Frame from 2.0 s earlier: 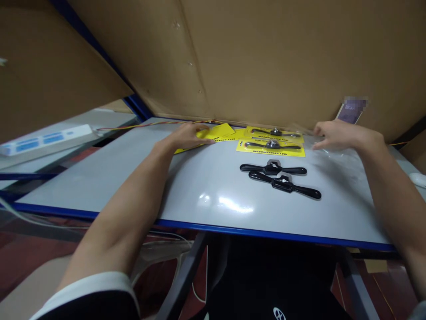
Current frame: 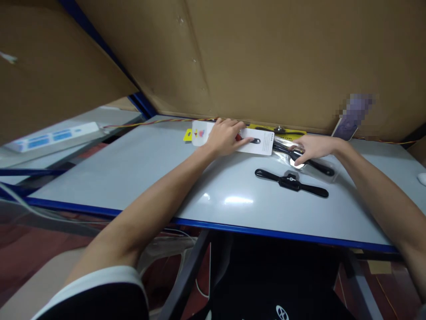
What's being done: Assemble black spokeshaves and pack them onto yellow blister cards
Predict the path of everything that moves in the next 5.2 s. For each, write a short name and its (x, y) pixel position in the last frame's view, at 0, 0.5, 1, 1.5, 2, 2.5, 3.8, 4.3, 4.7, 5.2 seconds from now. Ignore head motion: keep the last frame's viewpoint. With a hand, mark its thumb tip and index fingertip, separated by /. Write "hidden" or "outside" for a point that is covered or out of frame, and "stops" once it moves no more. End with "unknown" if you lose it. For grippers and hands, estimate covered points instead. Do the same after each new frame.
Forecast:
yellow blister card: (233, 138) (232, 139) (239, 142) (219, 137) (225, 140) (228, 136) (255, 150) (270, 134) (271, 122) (275, 136)
left hand: (252, 138)/(245, 132) (249, 139)/(242, 134) (257, 144)/(249, 138) (237, 136)/(230, 133) (246, 141)/(235, 138) (249, 142)/(237, 135) (274, 155)/(261, 143) (232, 118)/(230, 116) (231, 133)/(225, 127) (230, 137)/(222, 129)
right hand: (292, 166)/(289, 155) (297, 161)/(291, 153) (292, 163)/(286, 154) (293, 161)/(288, 153) (292, 163)/(286, 154) (292, 165)/(283, 155) (283, 160)/(282, 159) (297, 133)/(293, 130) (303, 127)/(299, 121) (334, 141)/(338, 145)

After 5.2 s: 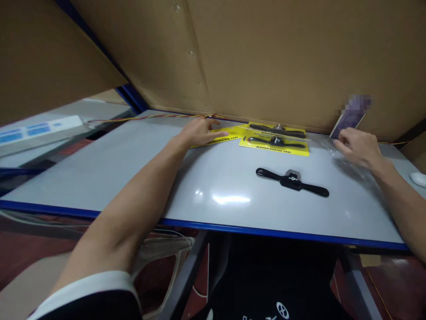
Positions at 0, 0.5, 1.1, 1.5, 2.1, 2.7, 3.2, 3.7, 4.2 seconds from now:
black spokeshave: (291, 182) (291, 182) (296, 172) (300, 161) (312, 171) (311, 163) (309, 160) (311, 161) (310, 164)
yellow blister card: (214, 136) (182, 106) (226, 120) (232, 122) (236, 143) (235, 147) (235, 154) (236, 158) (237, 158)
clear plastic blister shell: (343, 156) (318, 164) (291, 172) (301, 163) (310, 176) (307, 163) (309, 162) (311, 165) (310, 168)
left hand: (229, 135)/(220, 127) (190, 96)/(176, 98) (237, 130)/(228, 104) (250, 133)/(244, 106) (248, 148)/(244, 147) (263, 153)/(252, 152) (261, 161)/(249, 159) (267, 163)/(262, 151) (267, 163)/(261, 158)
right hand: (334, 141)/(337, 145) (303, 167)/(306, 153) (305, 175)/(293, 172) (302, 167)/(290, 157) (302, 179)/(299, 170) (304, 155)/(301, 157) (299, 149)/(298, 152) (300, 147)/(299, 153) (300, 149)/(300, 159)

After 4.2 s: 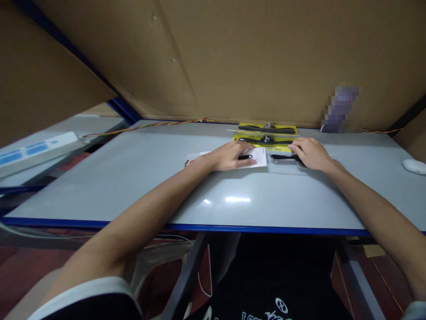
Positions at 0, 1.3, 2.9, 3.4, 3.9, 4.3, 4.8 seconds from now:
black spokeshave: (302, 159) (302, 162) (271, 157) (272, 158) (277, 164) (276, 162) (270, 160)
yellow blister card: (226, 159) (232, 155) (266, 159) (271, 160) (273, 166) (267, 162) (261, 159)
clear plastic blister shell: (302, 163) (303, 164) (270, 158) (272, 159) (273, 165) (271, 162) (265, 160)
left hand: (257, 162)/(253, 157) (261, 155)/(243, 149) (251, 149)/(247, 151) (262, 162)/(260, 158) (263, 165)/(260, 168) (239, 137)/(235, 150) (241, 151)/(250, 138)
right hand: (290, 145)/(292, 155) (290, 163)/(280, 153) (300, 160)/(306, 165) unknown

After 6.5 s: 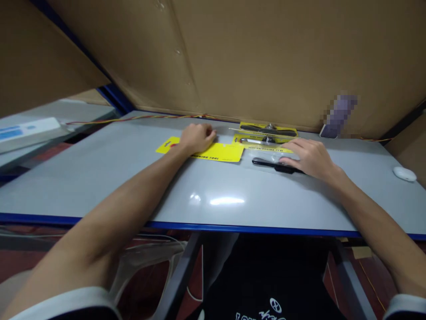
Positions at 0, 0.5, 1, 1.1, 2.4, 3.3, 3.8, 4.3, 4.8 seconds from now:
black spokeshave: (267, 134) (267, 134) (267, 134) (267, 135) (270, 139) (269, 141) (268, 154) stops
black spokeshave: (285, 166) (286, 166) (269, 164) stops
yellow blister card: (264, 133) (264, 133) (264, 133) (264, 133) (260, 136) (227, 124) (197, 141) (193, 141) (194, 146)
yellow blister card: (200, 149) (191, 149) stops
clear plastic blister shell: hidden hidden hidden hidden (267, 138) (269, 141) (284, 113) (337, 155) hidden
clear plastic blister shell: (282, 163) (334, 152) (337, 157) (337, 157) (337, 157) (337, 157) hidden hidden hidden
right hand: (281, 155)/(281, 146) (324, 148)/(325, 142) (277, 163)/(277, 160) (277, 146)/(275, 143) (268, 149)/(268, 130) (269, 150)/(268, 132) (295, 133)/(297, 121) (324, 145)/(332, 138) (270, 143)/(267, 136)

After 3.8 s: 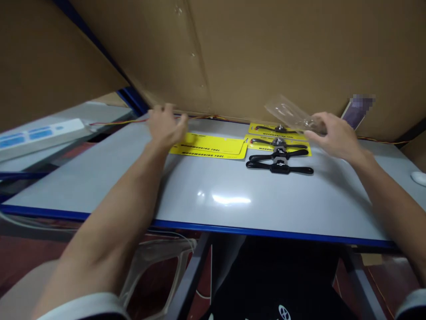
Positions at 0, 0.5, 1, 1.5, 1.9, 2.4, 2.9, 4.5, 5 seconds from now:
black spokeshave: (279, 143) (279, 143) (279, 143) (279, 142) (282, 130) (276, 132) (274, 135) (279, 150) (279, 150)
yellow blister card: (278, 146) (278, 146) (278, 146) (278, 145) (276, 133) (266, 131) (265, 133) (199, 139) (205, 143)
clear plastic blister shell: (294, 116) (348, 159) hidden hidden hidden hidden hidden hidden hidden
clear plastic blister shell: (279, 144) (279, 144) (279, 144) (279, 142) (280, 131) (273, 132) (272, 135) hidden hidden
left hand: (192, 117)/(184, 110) (235, 140)/(230, 140) (234, 129)/(226, 139) (245, 136)/(238, 143) (238, 125)/(242, 131) (239, 123)/(245, 125) (236, 121)/(241, 122) (221, 127)/(217, 131) (230, 130)/(226, 136)
right hand: (305, 135)/(308, 124) (335, 148)/(343, 141) (279, 145)/(275, 138) (279, 149)/(276, 141) (282, 139)/(280, 126) (274, 144)/(271, 123) (273, 145)/(270, 121) unknown

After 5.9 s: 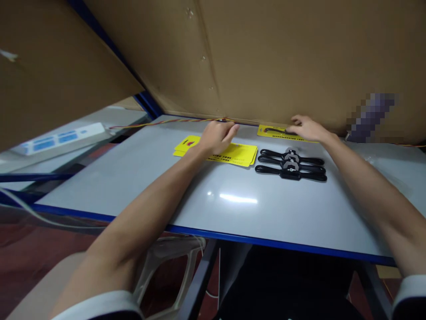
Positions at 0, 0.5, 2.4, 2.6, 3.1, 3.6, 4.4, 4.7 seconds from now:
black spokeshave: (290, 132) (286, 127) (292, 139) (292, 139) (290, 140) (291, 149) (290, 148) (288, 145)
yellow blister card: (288, 133) (278, 128) (210, 143) (210, 144) (214, 149) stops
clear plastic blister shell: (290, 132) (284, 127) (355, 160) (358, 161) (365, 163) stops
left hand: (237, 126)/(232, 139) (235, 114)/(241, 119) (230, 137)/(229, 137) (245, 145)/(246, 143) (265, 149)/(264, 148) (262, 152)/(263, 147) (280, 149)/(279, 148) (280, 148)/(282, 145)
right hand: (286, 135)/(287, 125) (280, 135)/(283, 124) (342, 158)/(348, 149) (313, 157)/(309, 146) (291, 137)/(290, 134) (294, 143)/(289, 145) (295, 139)/(286, 139) (289, 146)/(285, 143)

